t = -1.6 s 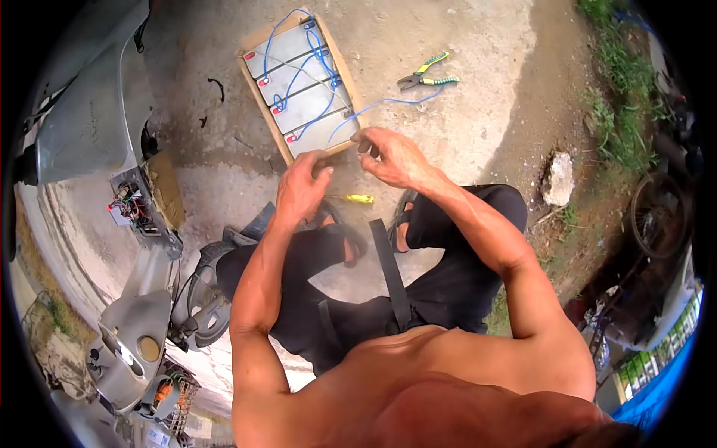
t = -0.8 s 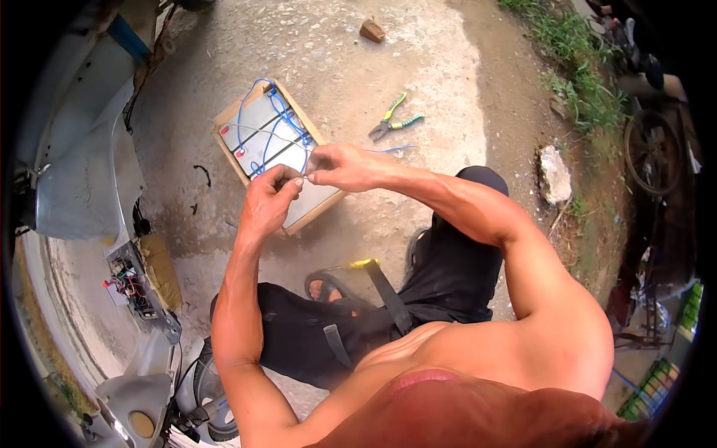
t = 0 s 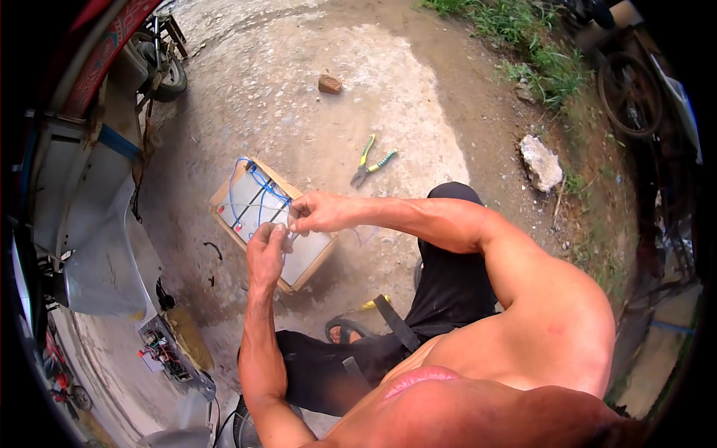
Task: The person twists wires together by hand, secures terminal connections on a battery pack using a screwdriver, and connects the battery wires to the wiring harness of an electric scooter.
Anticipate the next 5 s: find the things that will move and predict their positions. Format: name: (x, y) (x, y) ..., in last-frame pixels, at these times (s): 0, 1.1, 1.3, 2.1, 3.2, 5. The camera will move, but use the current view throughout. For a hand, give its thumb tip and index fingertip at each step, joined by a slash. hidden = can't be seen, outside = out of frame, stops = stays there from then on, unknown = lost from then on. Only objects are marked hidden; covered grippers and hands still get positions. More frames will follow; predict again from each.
loose blue wire: (356, 232) (297, 231) (295, 230) (296, 232) (363, 189) (352, 218)
left hand: (280, 226)/(286, 237) (284, 224)/(286, 224) (283, 221)/(285, 224) (277, 219)/(279, 225) (276, 219)/(280, 223) (277, 209)/(277, 203)
right hand: (293, 229)/(300, 230) (296, 221)/(300, 221) (295, 218)/(302, 220) (294, 219)/(300, 220) (293, 213)/(300, 212) (294, 200)/(303, 206)

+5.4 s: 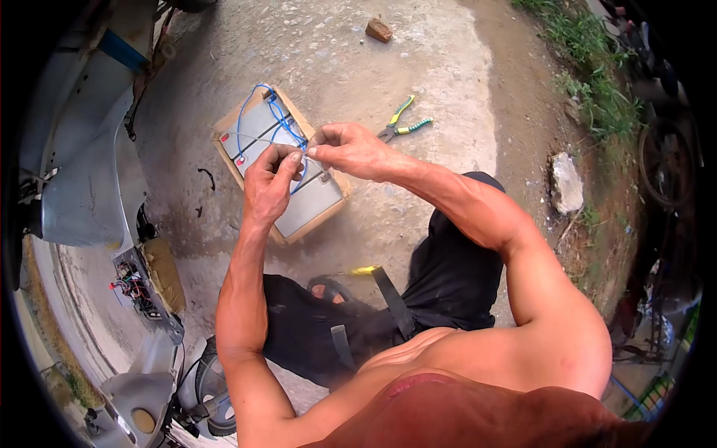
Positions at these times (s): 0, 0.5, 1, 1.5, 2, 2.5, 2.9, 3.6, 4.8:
loose blue wire: (306, 156) (307, 152) (407, 149) (401, 148) (387, 138) (352, 178) (319, 167) (360, 149) (341, 149)
thin grey wire: (258, 139) (258, 139) (258, 139) (258, 139) (258, 139) (258, 139) (258, 139) (276, 146) (277, 166)
left hand: (296, 154)/(299, 156) (298, 153)/(300, 153) (334, 168)/(296, 113) (392, 213)/(372, 150) (407, 222)/(413, 164) (380, 240)/(394, 200) (354, 265)/(355, 233) (226, 150)/(222, 142) (251, 216)/(244, 213)
right hand: (311, 152)/(313, 157) (311, 154)/(313, 154) (315, 150)/(320, 150) (314, 160)/(323, 155) (315, 154)/(321, 157) (321, 139)/(330, 145) (292, 149)/(299, 155) (337, 103)/(342, 110) (285, 97)/(278, 92)

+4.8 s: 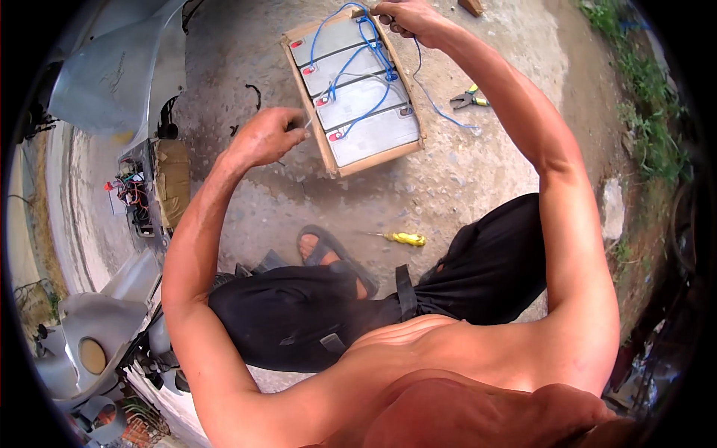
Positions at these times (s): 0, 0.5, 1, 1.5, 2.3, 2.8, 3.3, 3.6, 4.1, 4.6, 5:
loose blue wire: (423, 90) (419, 91) (419, 88) (421, 86) (420, 106) (396, 107) (394, 105) stops
thin grey wire: (353, 81) (338, 134) stops
left hand: (302, 133)/(293, 130) (319, 94)/(315, 86) (297, 51)/(299, 51) (295, 41)/(302, 44) (294, 36)/(300, 38) (285, 39)/(293, 46) (286, 34)/(295, 39) (293, 38)/(299, 37) (296, 42)/(296, 41) (299, 42)/(299, 41) (301, 36)/(303, 34)
right hand: (378, 18)/(369, 14) (327, 40)/(330, 46) (314, 48)/(319, 54) (309, 43)/(315, 51) (311, 41)/(316, 44) (306, 50)/(313, 52) (310, 39)/(318, 42) (311, 42)/(319, 43) (312, 42)/(314, 54) (312, 39)/(315, 48) (316, 39)/(322, 41)

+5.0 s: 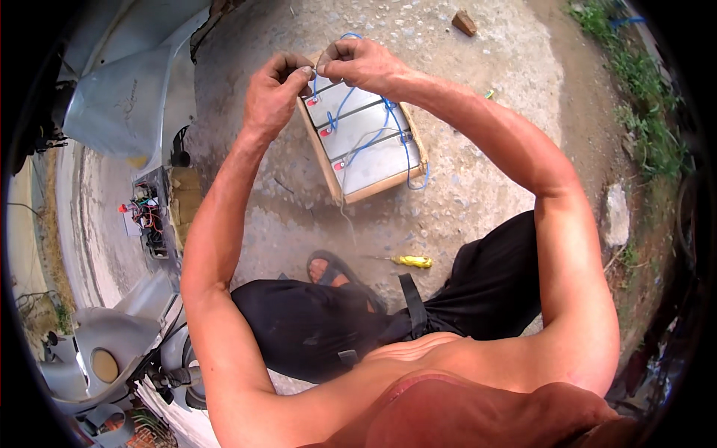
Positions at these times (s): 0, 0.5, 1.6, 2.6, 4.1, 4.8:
loose blue wire: (400, 129) (397, 130) (396, 130) (377, 130) (359, 134) (362, 135)
left hand: (307, 69)/(309, 66) (309, 64)/(312, 81) (312, 73)/(315, 70) (316, 74)/(316, 75) (316, 90)/(314, 89) (316, 85)/(315, 85)
right hand: (321, 71)/(326, 72) (322, 75)/(328, 76) (325, 68)/(327, 74) (323, 78)/(326, 75) (324, 91)/(329, 93) (318, 82)/(331, 90)

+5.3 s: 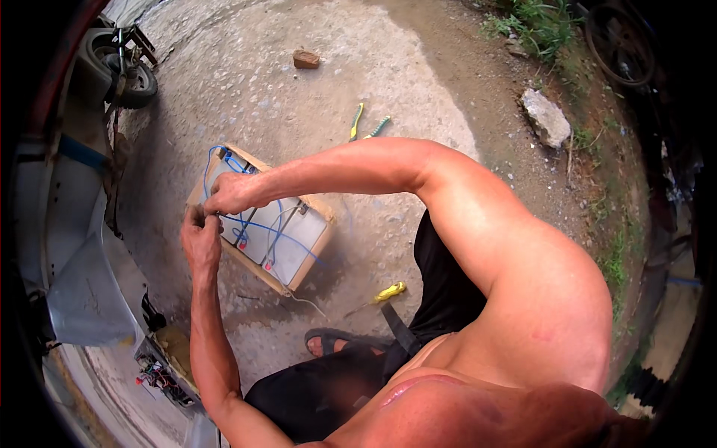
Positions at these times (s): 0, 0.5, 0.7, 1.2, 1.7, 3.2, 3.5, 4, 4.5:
left hand: (211, 215)/(213, 214) (211, 211)/(212, 213) (209, 212)/(212, 211) (208, 201)/(211, 204) (199, 204)/(203, 205) (207, 204)/(209, 202) stops
right hand: (210, 212)/(224, 213) (211, 209)/(224, 209) (212, 208)/(225, 207) (207, 197)/(217, 203) (202, 203)/(210, 200) (215, 201)/(220, 199) stops

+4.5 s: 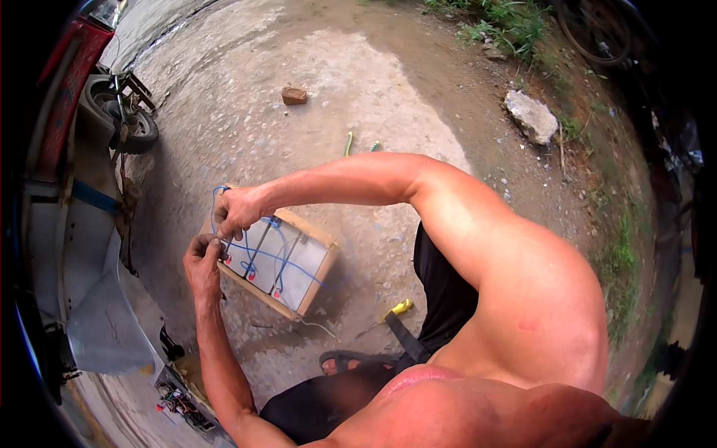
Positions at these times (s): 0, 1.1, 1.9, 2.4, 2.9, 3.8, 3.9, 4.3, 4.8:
loose blue wire: (276, 258) (279, 259) (270, 254) (271, 251) (275, 247) (282, 243) (280, 245) (283, 239) (282, 235)
left hand: (216, 239)/(218, 239) (210, 234)/(213, 229) (209, 230)/(211, 226) (211, 227)/(212, 222) (201, 232)/(205, 229) (206, 245)/(204, 243) (205, 246)/(202, 245) (207, 244)/(203, 242) (208, 241)/(204, 240)
right hand: (221, 237)/(226, 236) (217, 232)/(225, 230) (211, 223)/(219, 225) (216, 223)/(222, 220) (218, 228)/(223, 224) (219, 223)/(222, 220) (217, 223)/(220, 221) (220, 217)/(228, 215) (217, 210)/(221, 209)

